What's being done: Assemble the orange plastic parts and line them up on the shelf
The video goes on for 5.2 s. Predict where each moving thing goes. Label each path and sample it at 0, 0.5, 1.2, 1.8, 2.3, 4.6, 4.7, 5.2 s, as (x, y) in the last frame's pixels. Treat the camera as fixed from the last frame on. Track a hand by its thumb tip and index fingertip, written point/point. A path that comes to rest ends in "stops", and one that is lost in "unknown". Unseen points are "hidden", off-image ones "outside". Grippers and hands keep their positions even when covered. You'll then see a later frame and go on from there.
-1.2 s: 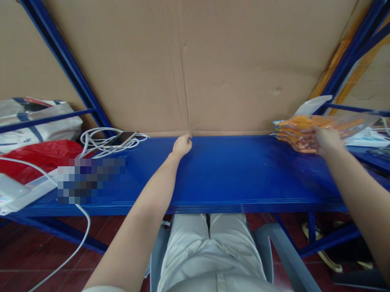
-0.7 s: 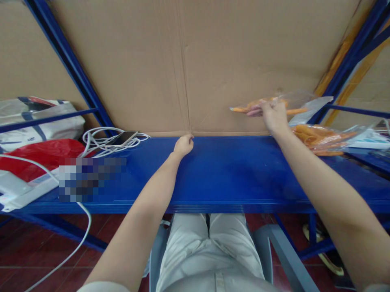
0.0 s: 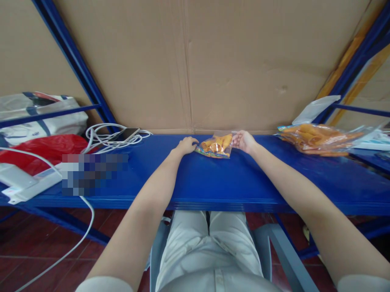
clear plastic bag with colorful header: (216, 144) (214, 142) (224, 131) (230, 125) (239, 109) hidden hidden (152, 134)
bunch of orange plastic horn parts: (216, 144) (214, 144) (224, 133) (227, 130) (228, 132) (226, 141) stops
left hand: (194, 146)/(199, 144) (197, 142)/(200, 144) (210, 131)/(212, 128) (214, 121)/(215, 128) (223, 99)/(221, 102) unknown
right hand: (235, 134)/(233, 135) (218, 155)/(213, 141) (234, 124)/(231, 124) (245, 120)/(244, 122) (257, 99)/(256, 106) (226, 151)/(220, 151) stops

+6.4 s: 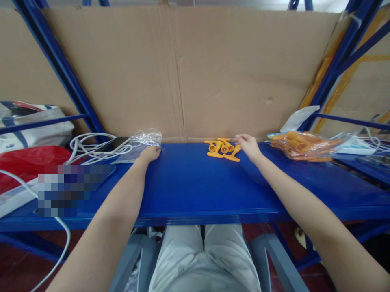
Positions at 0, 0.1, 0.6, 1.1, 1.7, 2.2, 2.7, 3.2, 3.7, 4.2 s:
clear plastic bag with colorful header: (301, 141) (301, 141) (301, 141) (302, 140) (286, 137) (240, 135) (206, 138) (201, 149) (211, 141) (213, 138)
bunch of orange plastic horn parts: (297, 141) (297, 141) (297, 141) (299, 140) (283, 136) (240, 134) (204, 138) (199, 150) (210, 141) (213, 140)
left hand: (159, 149)/(160, 149) (159, 149)/(160, 149) (159, 147)/(159, 147) (158, 148)/(159, 148) (158, 149)/(160, 147) (177, 146)/(178, 137) (189, 152)/(193, 138) (183, 154)/(192, 143) (193, 141)/(197, 139) (199, 139)/(200, 137)
right hand: (236, 137)/(233, 139) (252, 133)/(248, 133) (285, 139)/(277, 137) (280, 137)/(279, 136) (266, 134)/(263, 134) (233, 137)/(233, 146) (205, 140)/(211, 145) (206, 150)/(208, 155) (223, 143)/(220, 144) (219, 131)/(218, 133)

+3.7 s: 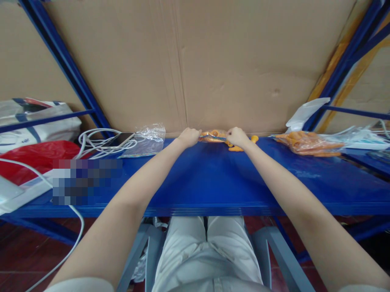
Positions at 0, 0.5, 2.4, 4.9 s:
clear plastic bag with colorful header: (214, 135) (216, 132) (214, 106) (147, 138)
bunch of orange plastic horn parts: (213, 135) (216, 135) (217, 142) (216, 144)
left hand: (196, 136)/(200, 134) (202, 134)/(203, 131) (196, 96)/(197, 92) (166, 150)/(165, 145)
right hand: (226, 138)/(223, 139) (222, 126)/(222, 128) unknown

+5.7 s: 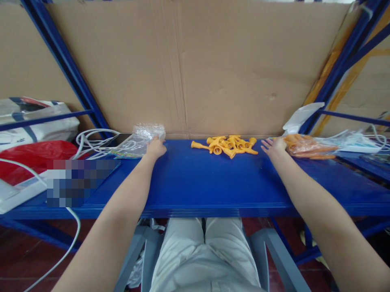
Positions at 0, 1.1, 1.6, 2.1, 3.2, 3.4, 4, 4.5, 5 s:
clear plastic bag with colorful header: (306, 144) (306, 144) (299, 142) (291, 141) (221, 144) (222, 143) (218, 136) (215, 135) (222, 133)
bunch of orange plastic horn parts: (303, 144) (303, 144) (296, 142) (287, 140) (219, 144) (220, 143) (217, 135) (215, 134) (222, 136)
left hand: (163, 147)/(164, 141) (163, 146)/(167, 141) (164, 146)/(168, 142) (164, 146)/(168, 142) (202, 157)/(207, 144) (201, 155)/(206, 152) (196, 143)/(200, 143) (198, 144)/(201, 142) (212, 134)/(213, 129)
right hand: (275, 139)/(269, 133) (287, 146)/(280, 139) unknown

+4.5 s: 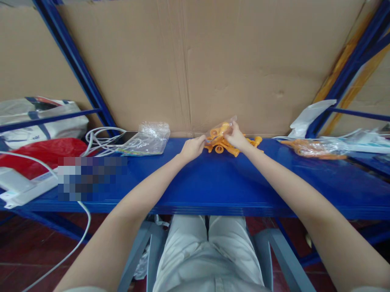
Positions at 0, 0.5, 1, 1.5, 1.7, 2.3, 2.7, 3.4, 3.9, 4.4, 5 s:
clear plastic bag with colorful header: (219, 133) (227, 132) (224, 123) (222, 121) (226, 122) (228, 116) (226, 105) (211, 91) (204, 122) (210, 127) (215, 134)
bunch of orange plastic horn parts: (219, 132) (227, 134) (223, 127) (223, 130) (224, 130) (226, 130) (223, 138) stops
left hand: (203, 142)/(206, 140) (217, 133)/(218, 127) (207, 119)/(206, 122) (215, 123)/(212, 119) (213, 129)/(212, 127) (210, 115)/(211, 118) (209, 98)/(207, 102) (171, 93)/(192, 95) (191, 128)/(189, 132) (198, 135)/(192, 137) (200, 126)/(196, 137)
right hand: (222, 133)/(224, 120) (228, 126)/(229, 135) (230, 111)/(236, 121) (233, 103)/(238, 112) (234, 105)/(238, 114) (236, 105)/(241, 108) (241, 87)/(243, 92) (240, 79)/(237, 89) (222, 138)/(219, 141) (225, 126)/(229, 128) (232, 124)/(236, 127)

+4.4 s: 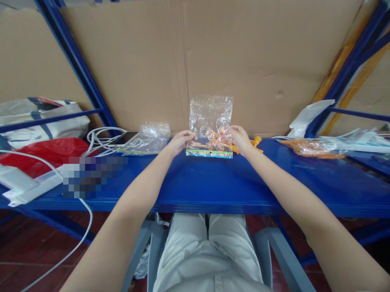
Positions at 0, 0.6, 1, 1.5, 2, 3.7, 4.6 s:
clear plastic bag with colorful header: (210, 127) (215, 134) (209, 131) (214, 134) (215, 132) (149, 134) (150, 137)
left hand: (199, 134)/(192, 137) (200, 126)/(196, 137) (195, 127)/(193, 132) (200, 133)/(196, 136) (199, 129)/(194, 133) (164, 142)/(162, 136) (205, 147)/(209, 142)
right hand: (224, 125)/(229, 128) (232, 123)/(236, 127) (227, 127)/(233, 128) (229, 122)/(234, 128) (233, 122)/(233, 126) (217, 150)/(209, 148) (236, 127)/(234, 128)

